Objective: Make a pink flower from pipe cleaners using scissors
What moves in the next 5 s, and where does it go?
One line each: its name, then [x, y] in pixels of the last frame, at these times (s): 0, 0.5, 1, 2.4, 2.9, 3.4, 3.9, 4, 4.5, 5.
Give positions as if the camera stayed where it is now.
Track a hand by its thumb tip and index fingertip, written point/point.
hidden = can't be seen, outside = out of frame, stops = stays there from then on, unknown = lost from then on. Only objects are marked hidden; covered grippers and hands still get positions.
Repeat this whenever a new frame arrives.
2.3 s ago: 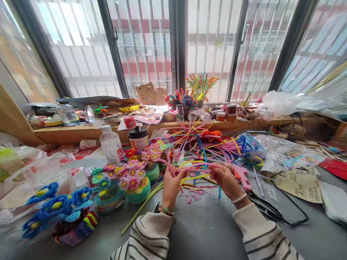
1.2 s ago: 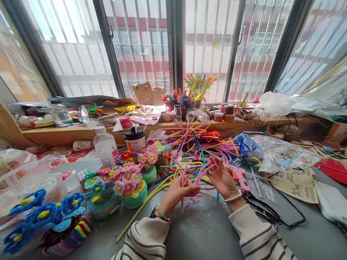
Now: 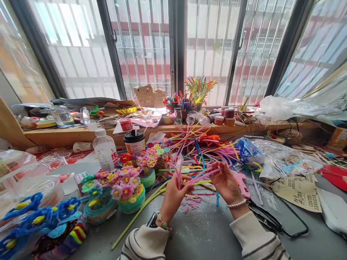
left hand: [193, 182]/[189, 178] [193, 182]/[190, 181] [196, 185]/[181, 187] [186, 177]/[179, 182] [185, 178]/[183, 173] [189, 180]/[182, 186] [195, 188]/[180, 189] [195, 189]/[181, 190] [195, 186]/[181, 189] [193, 184]/[180, 188]
right hand: [225, 163]/[223, 163] [224, 160]/[223, 161] [224, 161]/[224, 160] [214, 167]/[213, 174] [216, 166]/[214, 174] [223, 164]/[221, 167] [227, 164]/[224, 161] [225, 164]/[221, 162] [207, 174]/[209, 156] [203, 175]/[210, 156]

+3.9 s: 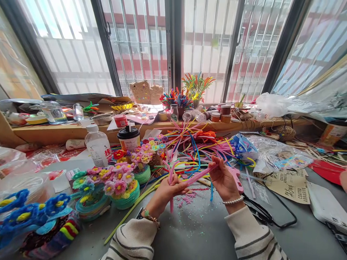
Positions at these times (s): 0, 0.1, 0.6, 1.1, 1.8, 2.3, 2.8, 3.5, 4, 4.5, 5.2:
bunch of pink pipe cleaners: [183, 182] [184, 182] [185, 181] [185, 177] [184, 178] [174, 163] [167, 162] [165, 164] [167, 163] [169, 162] [164, 159]
large black-handled scissors: [256, 209] [256, 209] [256, 209] [256, 209] [256, 209] [256, 209] [241, 202] [239, 204] [245, 194] [225, 189] [190, 179]
left hand: [189, 184]/[174, 186] [188, 185]/[175, 186] [189, 183]/[175, 185] [187, 181]/[175, 184] [195, 191]/[181, 189] [184, 178]/[171, 181] [176, 173]/[168, 179] [174, 173]/[171, 180] [174, 174]/[175, 177] [173, 170]/[171, 167] [163, 168]/[162, 160]
right hand: [221, 160]/[218, 158] [219, 160]/[216, 158] [201, 170]/[204, 153] [197, 172]/[204, 153] [194, 176]/[201, 153] [216, 170]/[209, 168] [261, 219]/[252, 212] [253, 213]/[251, 212] [253, 186]/[263, 210] unknown

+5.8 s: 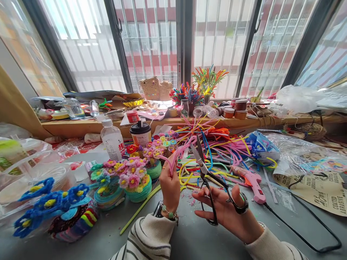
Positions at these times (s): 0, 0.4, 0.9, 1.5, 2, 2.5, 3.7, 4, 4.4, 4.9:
bunch of pink pipe cleaners: [178, 155] [187, 160] [200, 167] [202, 167] [199, 167] [181, 162] [189, 170] [186, 160] [184, 160] [179, 158]
large black-handled scissors: [209, 177] [223, 169] [224, 167] [229, 169] [235, 168] [233, 168] [220, 174] [223, 173] [222, 170] [208, 184]
right hand: [237, 184]/[209, 192] [251, 179]/[220, 179] [254, 181]/[220, 179] [243, 181]/[227, 185] [234, 175]/[242, 189] [232, 175]/[238, 191] [218, 183]/[214, 183] [221, 187]/[214, 178] [225, 194]/[214, 185] [221, 201]/[210, 207]

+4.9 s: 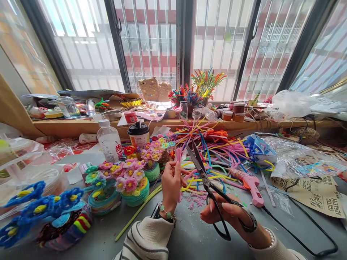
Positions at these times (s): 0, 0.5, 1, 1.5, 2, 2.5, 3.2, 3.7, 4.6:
bunch of pink pipe cleaners: [178, 160] [173, 158] [172, 157] [196, 168] [203, 168] [204, 166] [202, 163] [200, 165] [205, 170]
large black-handled scissors: [209, 188] [200, 199] [201, 199] [210, 184] [221, 174] [223, 175] [223, 176] [223, 181] [224, 178]
left hand: [181, 163]/[180, 167] [177, 164]/[175, 167] [175, 163]/[174, 166] [197, 175]/[201, 176] [202, 179]/[205, 189] [199, 178]/[202, 189] [195, 174]/[195, 187] [193, 174]/[195, 185] [202, 186]/[199, 196]
right hand: [223, 206]/[211, 212] [213, 214]/[204, 224] [213, 214]/[205, 225] [228, 197]/[210, 202] [243, 191]/[220, 194] [243, 190]/[224, 199] [252, 192]/[230, 202] [240, 196]/[226, 203] [255, 198]/[230, 205]

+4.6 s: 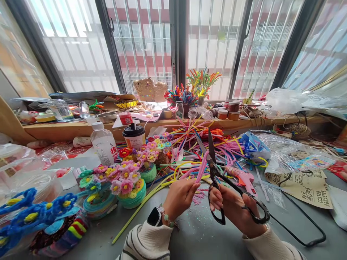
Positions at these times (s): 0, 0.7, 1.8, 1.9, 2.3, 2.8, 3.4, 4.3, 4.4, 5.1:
bunch of pink pipe cleaners: [201, 169] [191, 161] [183, 162] [186, 165] [189, 172] [195, 173] [195, 173] [193, 175] [195, 177] [191, 176]
large black-handled scissors: [217, 176] [228, 172] [270, 213] stops
left hand: [198, 185]/[195, 195] [188, 175]/[189, 182] [181, 170]/[182, 171] [183, 170]/[184, 172] [180, 169]/[183, 173] [192, 176]/[195, 178] [192, 176]/[187, 171] [192, 178]/[190, 165] [192, 178]/[190, 167] [189, 175]/[180, 171]
right hand: [247, 195]/[224, 203] [231, 179]/[231, 192] [243, 197]/[243, 196] [216, 184]/[214, 181] [205, 168]/[203, 169] [210, 168]/[206, 167] [212, 167]/[210, 166] [203, 179]/[197, 177] [202, 178]/[197, 178] [198, 182]/[194, 182]

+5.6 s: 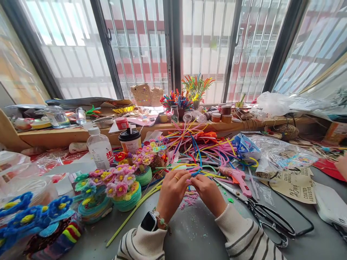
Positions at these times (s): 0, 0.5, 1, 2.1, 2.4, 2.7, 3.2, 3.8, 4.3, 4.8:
bunch of pink pipe cleaners: [191, 173] [184, 174] [180, 176] [166, 168] [168, 168] [179, 172] [186, 176] [184, 177] [181, 176] [179, 175]
left hand: [189, 182]/[193, 175] [175, 174]/[177, 173] [174, 180]/[174, 179] [169, 168]/[168, 169] [170, 167]/[170, 169] [178, 170]/[180, 179] [187, 177]/[185, 188] [184, 177]/[185, 178] [184, 175]/[182, 177] [184, 177]/[182, 172]
right hand: [192, 180]/[190, 184] [197, 175]/[194, 177] [196, 178]/[193, 180] [197, 175]/[194, 177] [196, 175]/[194, 179] [194, 175]/[191, 174] [199, 171]/[193, 171] [204, 169]/[199, 172] [193, 177]/[192, 178] [189, 179]/[189, 182]

